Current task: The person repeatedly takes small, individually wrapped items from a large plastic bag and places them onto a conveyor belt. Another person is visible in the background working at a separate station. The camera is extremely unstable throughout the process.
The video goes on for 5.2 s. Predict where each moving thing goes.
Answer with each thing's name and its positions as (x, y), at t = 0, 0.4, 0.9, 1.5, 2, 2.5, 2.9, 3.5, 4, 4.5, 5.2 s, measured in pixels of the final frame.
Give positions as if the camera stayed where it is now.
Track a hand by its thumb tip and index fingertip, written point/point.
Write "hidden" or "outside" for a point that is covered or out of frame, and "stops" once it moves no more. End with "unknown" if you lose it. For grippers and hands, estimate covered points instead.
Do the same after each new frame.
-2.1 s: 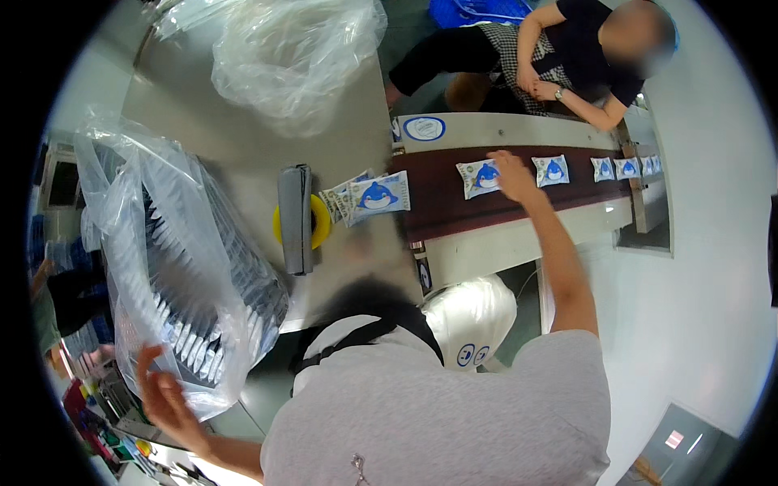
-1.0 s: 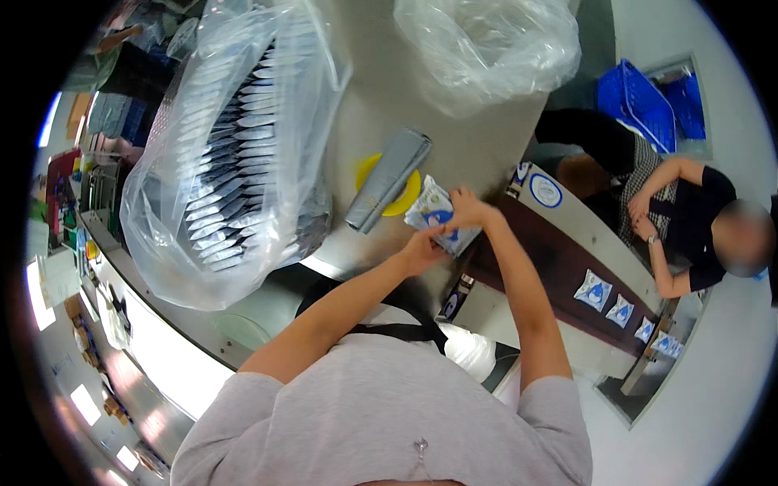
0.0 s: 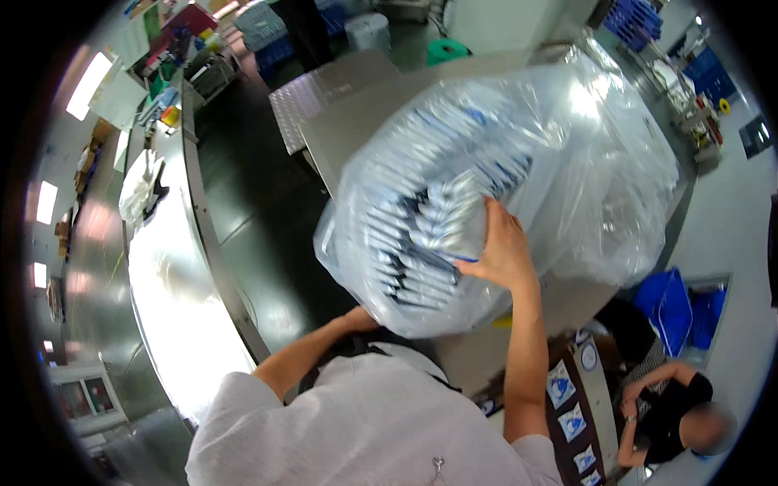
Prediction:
stack of blue and white packets: (455, 219) (445, 234) (449, 254) hidden hidden hidden hidden hidden hidden hidden hidden
stack of blue and white packets: hidden (540, 344) (540, 344) (540, 344) (540, 344) (540, 344) (529, 337) (496, 353) (508, 356) (485, 199) (467, 194)
left hand: (389, 318)/(395, 306) (421, 332)/(429, 316) (420, 337)/(433, 321) (403, 316)/(421, 317) (398, 321)/(417, 315) (489, 362)/(487, 360) (509, 340)/(507, 341) (464, 371)/(452, 376) (355, 304)/(349, 305) (331, 309)/(333, 312) (370, 304)/(373, 299)
right hand: (468, 271)/(480, 216) (406, 254)/(439, 209) (424, 264)/(447, 240) (453, 355)/(458, 354) (584, 426)/(587, 417) (564, 379)/(574, 365) (508, 363)/(527, 336) (476, 370)/(505, 361) (487, 373)/(516, 349) (496, 223)/(499, 186) (517, 260)/(525, 250)

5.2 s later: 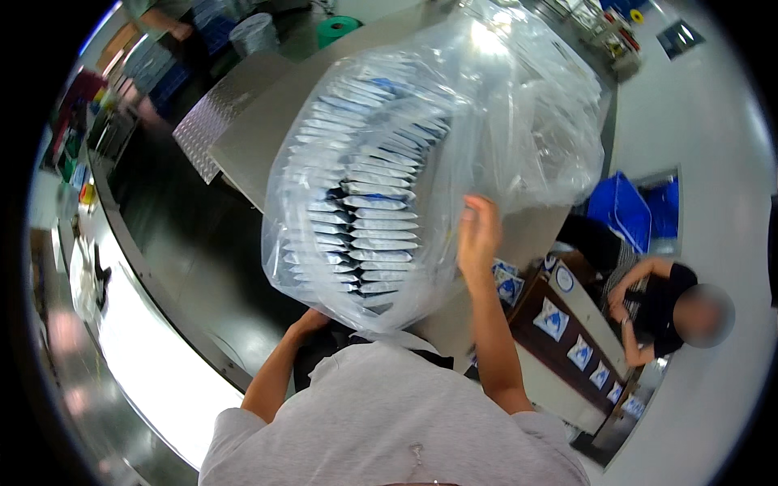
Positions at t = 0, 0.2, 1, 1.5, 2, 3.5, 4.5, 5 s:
large clear plastic bag of packets: (371, 188) (371, 188) (371, 188) (371, 188) (371, 188) (343, 183) (350, 175) (350, 175)
stack of blue and white packets: (506, 282) (506, 282) (506, 282) (498, 282) (463, 317) hidden hidden hidden
left hand: (335, 309)/(337, 303) (368, 310)/(370, 304) (429, 320)/(421, 316) (493, 286)/(489, 292) (429, 347)/(422, 338) (253, 234)/(259, 238) (395, 310)/(395, 306) (467, 322)/(460, 322)
right hand: (465, 212)/(469, 200) (482, 287)/(483, 287) (565, 348)/(573, 335) (497, 289)/(499, 266) (452, 338)/(478, 309) (529, 212)/(525, 207) (551, 308)/(549, 299) (562, 341)/(565, 328)

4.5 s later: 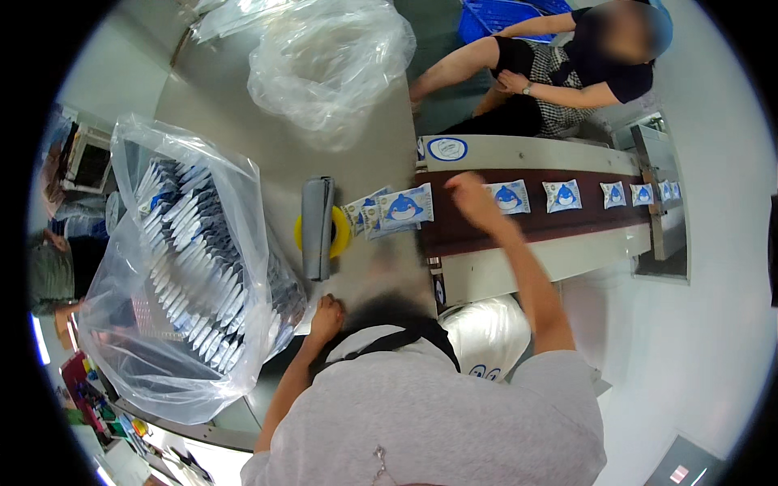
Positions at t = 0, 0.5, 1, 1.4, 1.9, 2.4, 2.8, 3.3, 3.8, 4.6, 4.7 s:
stack of blue and white packets: (389, 211) (389, 211) (375, 218) (353, 287) (196, 293) (172, 191) (172, 194) hidden hidden hidden hidden
left hand: (341, 313)/(339, 309) (400, 272)/(399, 275) (387, 233)/(392, 232) (380, 308)/(388, 303) (305, 374)/(307, 374) (317, 394)/(323, 394) (321, 404)/(325, 405) (289, 364)/(296, 360) (343, 313)/(345, 308) (388, 262)/(394, 263) (392, 247)/(398, 248)
right hand: (459, 193)/(451, 185) (516, 207)/(509, 190) (403, 234)/(381, 198) (398, 303)/(390, 256) (324, 278)/(284, 237) (217, 181)/(193, 155) (182, 202)/(189, 163) (283, 220)/(287, 213) (394, 283)/(395, 279) (461, 199)/(453, 183) (416, 205)/(403, 186)

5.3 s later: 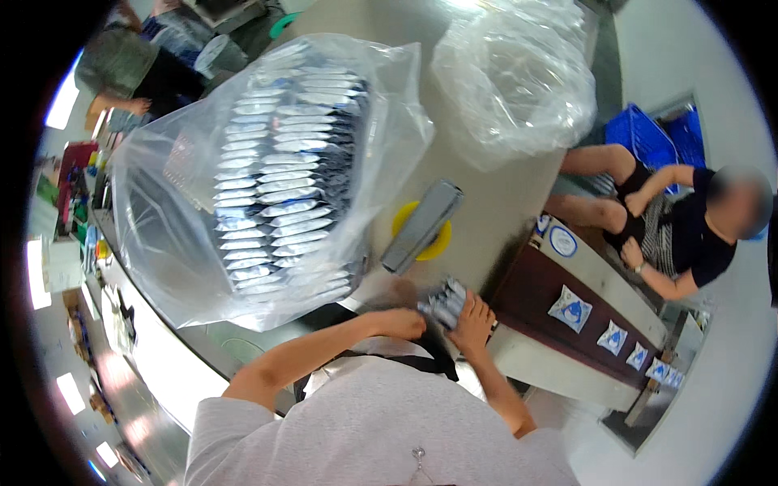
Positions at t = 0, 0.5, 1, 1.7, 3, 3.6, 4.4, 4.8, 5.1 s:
large clear plastic bag of packets: (270, 182) (283, 184) (295, 143) (280, 160) (280, 160) (280, 160) (280, 160) (247, 191) (249, 202)
stack of blue and white packets: (445, 303) (486, 240) (344, 41) hidden hidden hidden hidden hidden hidden
stack of blue and white packets: hidden hidden hidden hidden (485, 257) (480, 258) (413, 308) (207, 245) (236, 285)
left hand: (418, 335)/(420, 333) (357, 77)/(389, 42) outside (304, 43)/outside (434, 319)/(435, 315) (468, 276)/(470, 282) (251, 307)/(232, 237) (206, 333)/(203, 331) (195, 351)/(193, 351)
right hand: (448, 327)/(470, 294) (471, 269)/(488, 245) (353, 59)/(362, 9) (324, 73)/(340, 39) (580, 316)/(587, 297) (482, 263)/(479, 233) (424, 332)/(430, 281) (246, 263)/(237, 199) (246, 317)/(226, 268)

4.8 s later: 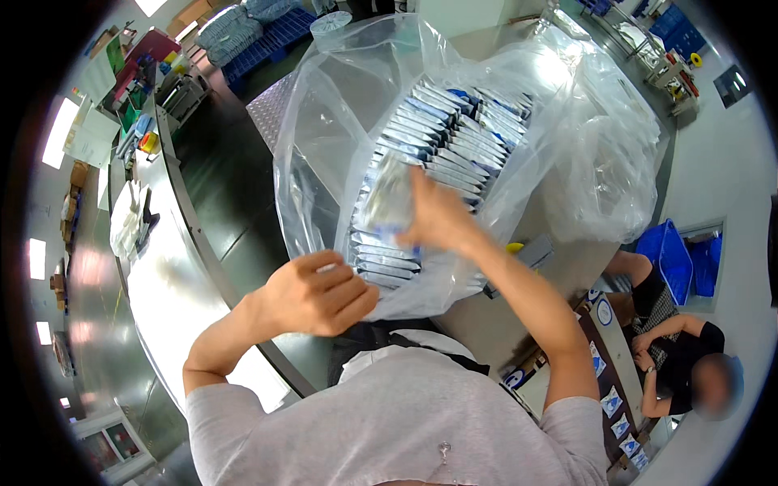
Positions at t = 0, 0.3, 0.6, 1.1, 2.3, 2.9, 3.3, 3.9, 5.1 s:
stack of blue and white packets: (389, 200) (380, 252) (390, 242) hidden hidden hidden hidden hidden hidden
stack of blue and white packets: hidden (549, 304) (549, 304) (549, 304) (559, 312) (532, 295) (521, 307) (576, 328) (371, 213)
left hand: (359, 290)/(363, 287) (339, 306)/(345, 306) (384, 380)/(394, 330) (498, 383)/(509, 368) (519, 328)/(513, 330) (532, 301)/(530, 311) (520, 315)/(509, 313) (539, 364)/(555, 290) (280, 126)/(283, 93)
right hand: (402, 237)/(418, 174) (354, 288)/(356, 231) (359, 277)/(373, 222) (499, 323)/(500, 321) (568, 327)/(571, 313) (535, 317)/(536, 282) (515, 324)/(526, 302) (537, 376)/(538, 334) (340, 232)/(358, 181)

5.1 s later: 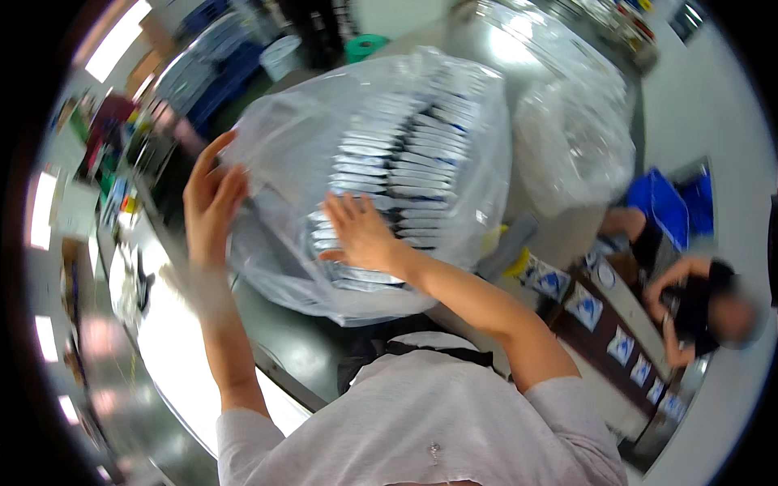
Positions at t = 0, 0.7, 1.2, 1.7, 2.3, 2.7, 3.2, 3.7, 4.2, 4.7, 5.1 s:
large clear plastic bag of packets: (371, 188) (363, 183) (363, 183) (363, 183) (357, 194) (367, 178) (359, 179) (346, 175) stops
stack of blue and white packets: (546, 279) (546, 279) (546, 281) (510, 307) (500, 218) (346, 179) (343, 181) hidden hidden hidden hidden
left hand: (234, 170)/(231, 139) (337, 319)/(337, 322) (334, 322)/(334, 321) (301, 320)/(302, 317) (268, 99)/(265, 102) (294, 49)/(284, 66) (284, 53)/(287, 69) (271, 253)/(279, 257) (407, 317)/(404, 320) (515, 321)/(512, 319) (532, 301)/(526, 306)
right hand: (320, 256)/(326, 203) (588, 309)/(592, 293) (583, 308)/(584, 295) (513, 328)/(530, 294) (507, 269)/(512, 194) (347, 195)/(352, 146) (376, 148)/(357, 145) (505, 288)/(505, 289) (609, 318)/(609, 310) (611, 335)/(615, 326) (541, 284)/(540, 257)

